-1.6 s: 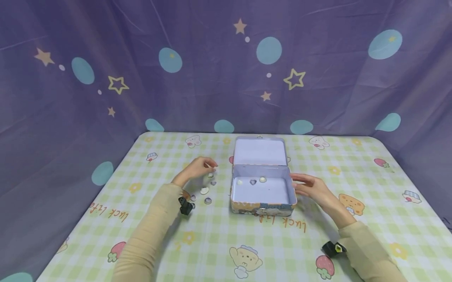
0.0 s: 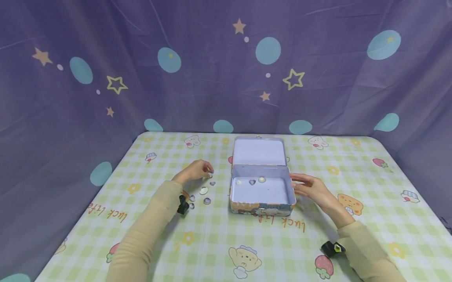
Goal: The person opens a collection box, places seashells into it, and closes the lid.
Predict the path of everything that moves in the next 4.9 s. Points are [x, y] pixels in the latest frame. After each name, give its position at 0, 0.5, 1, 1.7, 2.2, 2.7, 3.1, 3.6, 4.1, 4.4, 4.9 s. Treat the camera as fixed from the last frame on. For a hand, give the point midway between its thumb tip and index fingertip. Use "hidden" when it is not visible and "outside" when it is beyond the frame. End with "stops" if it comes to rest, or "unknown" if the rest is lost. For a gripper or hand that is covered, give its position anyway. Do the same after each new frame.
small round white seashell with dark rim: [210, 175] [210, 176] [211, 175] [214, 169] [218, 166] [227, 166] [235, 166] [244, 167] [254, 168] [260, 169] [267, 172]
left hand: [206, 174] [206, 176] [206, 175] [209, 168] [214, 164] [223, 164] [231, 164] [239, 166] [250, 167] [256, 168] [264, 172]

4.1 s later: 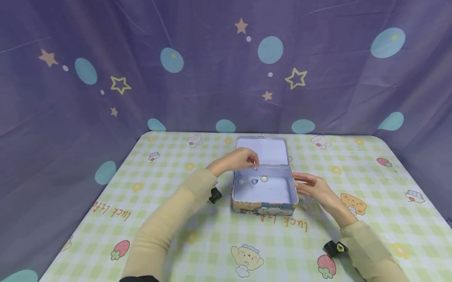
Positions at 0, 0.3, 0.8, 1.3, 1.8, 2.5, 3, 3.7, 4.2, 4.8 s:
small round white seashell with dark rim: [256, 168] [262, 169] [269, 172] [272, 174] [272, 184] stops
left hand: [252, 167] [258, 167] [266, 171] [268, 174] [267, 171] [252, 171] [235, 169] [218, 172] [214, 176] [214, 181]

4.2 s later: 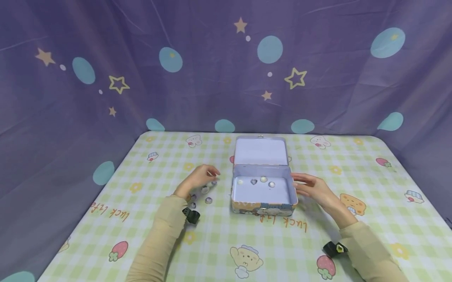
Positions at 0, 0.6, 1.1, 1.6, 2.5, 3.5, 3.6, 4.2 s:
small purple-gray seashell: [214, 183] [214, 183] [214, 183] [214, 184] [217, 180] [230, 176] [232, 175] [240, 176]
left hand: [213, 177] [213, 181] [212, 182] [211, 183] [213, 179] [227, 175] [228, 175] [236, 177]

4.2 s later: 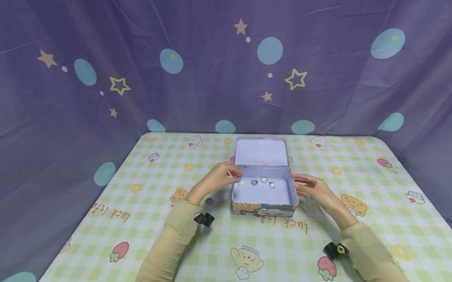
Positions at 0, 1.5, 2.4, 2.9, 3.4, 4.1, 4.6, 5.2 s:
small purple-gray seashell: [240, 177] [249, 185] stops
small round gray seashell: hidden hidden hidden [195, 197] [195, 197] [195, 198] [196, 198] [202, 191]
left hand: [236, 178] [220, 179] [197, 191] [193, 195] [192, 198] [192, 199] [192, 199] [196, 191]

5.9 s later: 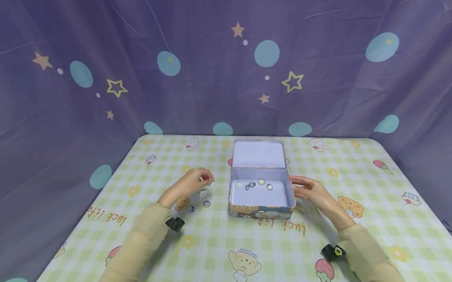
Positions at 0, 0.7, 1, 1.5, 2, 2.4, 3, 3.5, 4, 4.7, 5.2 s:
small round gray seashell: [211, 183] [225, 179] [230, 180] [238, 181] [241, 183] [236, 198] stops
left hand: [207, 182] [221, 177] [227, 178] [233, 180] [237, 182] [235, 180] [219, 183] [206, 187] [201, 189] stops

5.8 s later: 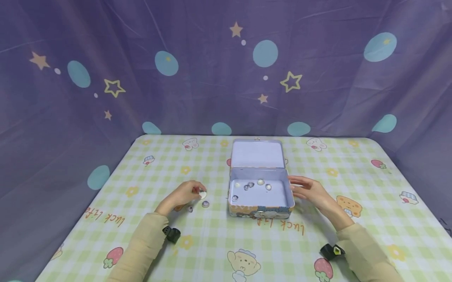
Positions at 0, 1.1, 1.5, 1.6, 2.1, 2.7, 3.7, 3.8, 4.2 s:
larger white oval seashell: [202, 194] [205, 191] [210, 187] [211, 185] [217, 181] [227, 179] [240, 185] [240, 186] [243, 189]
left hand: [199, 194] [201, 188] [206, 183] [208, 181] [214, 177] [224, 175] [237, 181] [238, 182] [240, 185]

